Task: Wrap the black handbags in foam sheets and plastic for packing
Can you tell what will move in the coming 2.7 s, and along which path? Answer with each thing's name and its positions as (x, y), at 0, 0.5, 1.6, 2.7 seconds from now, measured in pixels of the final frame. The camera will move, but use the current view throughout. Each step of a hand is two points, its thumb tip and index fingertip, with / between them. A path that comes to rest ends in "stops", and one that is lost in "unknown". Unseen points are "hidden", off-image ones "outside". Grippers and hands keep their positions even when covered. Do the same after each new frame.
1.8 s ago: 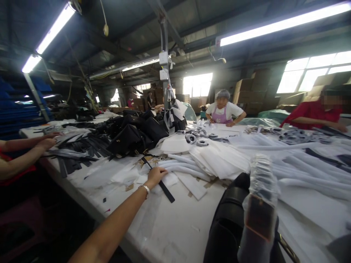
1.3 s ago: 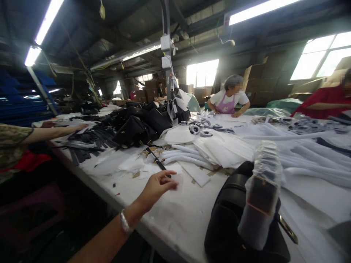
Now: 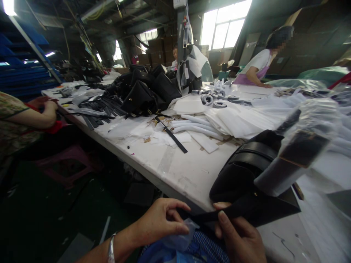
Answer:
black handbag with wrapped handle: (254, 183) (254, 181) (254, 180) (250, 175)
small translucent plastic sheet: (184, 233) (187, 232) (225, 222) (227, 214)
left hand: (190, 233)/(190, 213) (190, 234)/(193, 209) (236, 207)/(233, 208) (229, 210)/(228, 205)

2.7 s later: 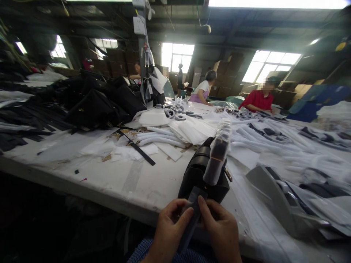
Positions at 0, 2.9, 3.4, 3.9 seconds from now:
right hand: (198, 199)/(197, 212) (330, 224)/(330, 223) (323, 229)/(327, 232) unknown

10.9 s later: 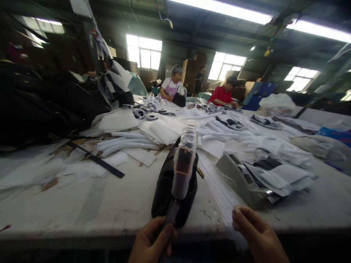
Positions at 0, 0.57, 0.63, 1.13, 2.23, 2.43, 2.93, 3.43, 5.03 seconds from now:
black handbag with wrapped handle: hidden (171, 178) (171, 178) (172, 179) (170, 180) (171, 180) (172, 183) (193, 186) hidden
small translucent plastic sheet: hidden (167, 220) (167, 219) (170, 219) (171, 222) (173, 219) (173, 221) (229, 146) hidden
piece of clear tape: (231, 218) (171, 209) (171, 208) (173, 213) (173, 214) (174, 212) (175, 211) hidden hidden
right hand: (233, 215)/(233, 213) (170, 211)/(174, 222) (171, 210)/(175, 220) (177, 218)/(181, 218) (165, 227)/(179, 212) (168, 218)/(179, 214) (204, 185)/(198, 167) (201, 84)/(196, 104) unknown

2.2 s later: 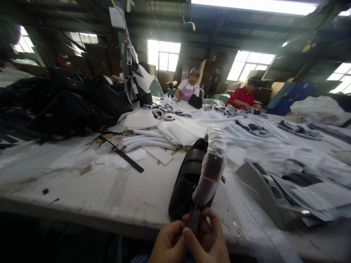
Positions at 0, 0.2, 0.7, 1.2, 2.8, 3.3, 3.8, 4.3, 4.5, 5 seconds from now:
black handbag with wrapped handle: (192, 180) (193, 181) (192, 183) (223, 189) hidden hidden (194, 174) (194, 173) (195, 173) (196, 175)
small translucent plastic sheet: (193, 221) (194, 219) (192, 222) (268, 153) hidden hidden hidden hidden hidden hidden
small translucent plastic sheet: hidden hidden hidden hidden (139, 154) (138, 151) (134, 226) (137, 238) (147, 239) (172, 214)
left hand: (191, 229)/(194, 238) (194, 229)/(196, 236) (197, 238)/(199, 238) (156, 177)/(157, 164) (140, 149)/(138, 146) (137, 146)/(137, 148) (137, 227)/(131, 230) (142, 229)/(141, 230) (157, 218)/(157, 221) (177, 196)/(179, 198)
right hand: (188, 225)/(200, 214) (191, 217)/(199, 216) (235, 190)/(224, 171) (239, 87)/(228, 107) unknown

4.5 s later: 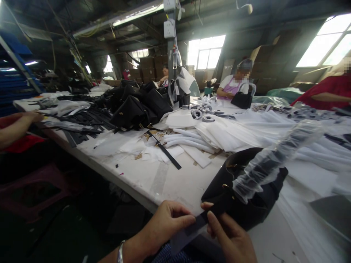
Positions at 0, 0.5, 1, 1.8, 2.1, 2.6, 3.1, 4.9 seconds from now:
black handbag with wrapped handle: (246, 186) (247, 189) (242, 186) (240, 182) (237, 183) (237, 183) (237, 184) hidden
small translucent plastic sheet: (188, 234) (214, 221) (211, 215) (214, 208) (217, 206) (219, 202) (215, 206) hidden
left hand: (198, 219)/(196, 221) (222, 205)/(222, 208) (213, 202)/(214, 207) (216, 198)/(218, 203) (215, 200)/(216, 204) (214, 213)/(220, 206) (208, 215)/(216, 211) unknown
right hand: (209, 213)/(205, 207) (222, 221)/(217, 218) (217, 208)/(216, 220) (221, 201)/(221, 221) (220, 199)/(219, 218) (222, 200)/(221, 220) (220, 204)/(219, 225) outside

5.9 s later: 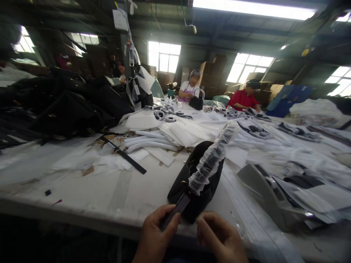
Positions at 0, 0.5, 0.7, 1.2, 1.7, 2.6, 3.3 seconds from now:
piece of clear tape: (248, 210) (180, 204) (180, 204) (182, 211) (182, 212) (181, 209) (179, 208)
left hand: (179, 215)/(180, 215) (176, 219)/(181, 215) (176, 217)/(181, 214) (178, 217)/(180, 216) (175, 215)/(177, 214) (178, 221)/(179, 219) (178, 218)/(176, 221)

